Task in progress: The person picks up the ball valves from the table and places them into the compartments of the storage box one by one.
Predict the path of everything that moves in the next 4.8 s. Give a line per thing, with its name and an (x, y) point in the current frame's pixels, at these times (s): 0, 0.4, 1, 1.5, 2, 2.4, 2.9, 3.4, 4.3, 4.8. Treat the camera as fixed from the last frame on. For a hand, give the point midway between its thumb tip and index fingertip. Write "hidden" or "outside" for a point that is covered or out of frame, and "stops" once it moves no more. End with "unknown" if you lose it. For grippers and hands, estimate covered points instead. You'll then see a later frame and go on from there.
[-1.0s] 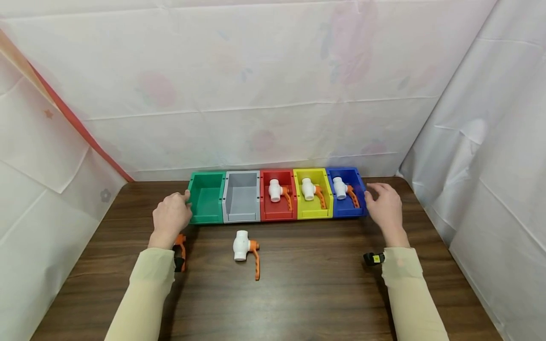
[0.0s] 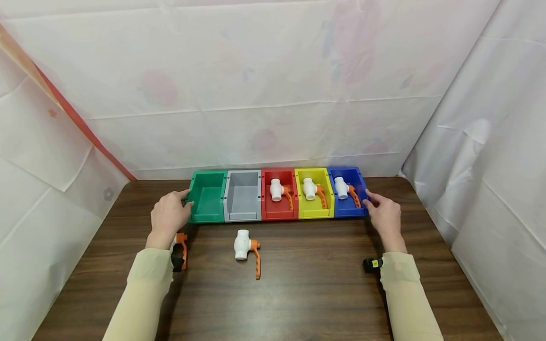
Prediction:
left hand: (182, 196) (182, 199) (202, 207) (232, 228) (243, 248) (246, 256) (244, 258) (242, 258) (242, 257) (242, 247)

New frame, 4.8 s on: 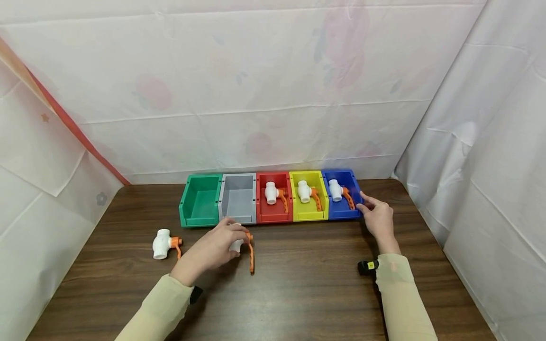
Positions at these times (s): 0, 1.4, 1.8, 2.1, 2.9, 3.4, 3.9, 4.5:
white ball valve with orange handle: (239, 242) (229, 194) (232, 188) (235, 189) (239, 191) (240, 192) stops
left hand: (237, 250) (227, 203) (229, 196) (232, 198) (236, 204) stops

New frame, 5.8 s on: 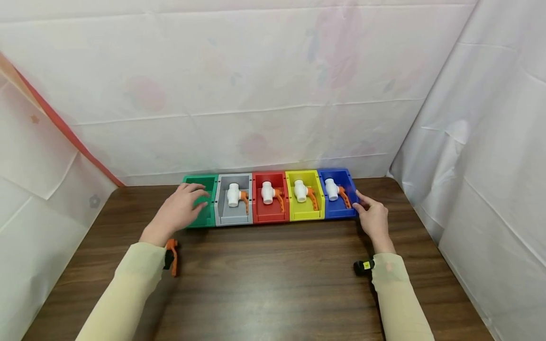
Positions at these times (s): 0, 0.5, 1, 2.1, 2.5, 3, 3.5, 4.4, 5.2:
white ball valve with orange handle: (164, 249) (164, 249) (164, 249) (163, 247) (164, 244) (163, 235) (164, 220) (172, 203) (188, 192)
left hand: (200, 202) (170, 217) (162, 239) (163, 250) (164, 247) (162, 236) (162, 221) (171, 207) (186, 196)

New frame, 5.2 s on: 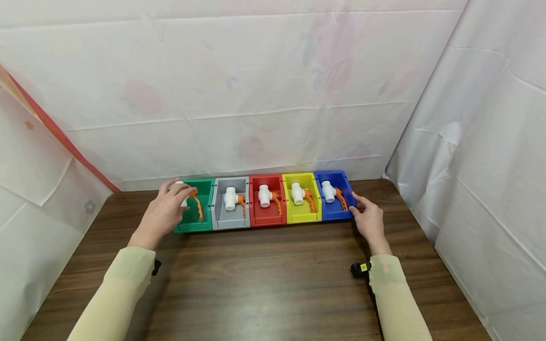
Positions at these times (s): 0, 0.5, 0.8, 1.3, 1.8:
white ball valve with orange handle: (184, 196) (193, 196) (196, 196) stops
left hand: (183, 200) (189, 203) (190, 208) stops

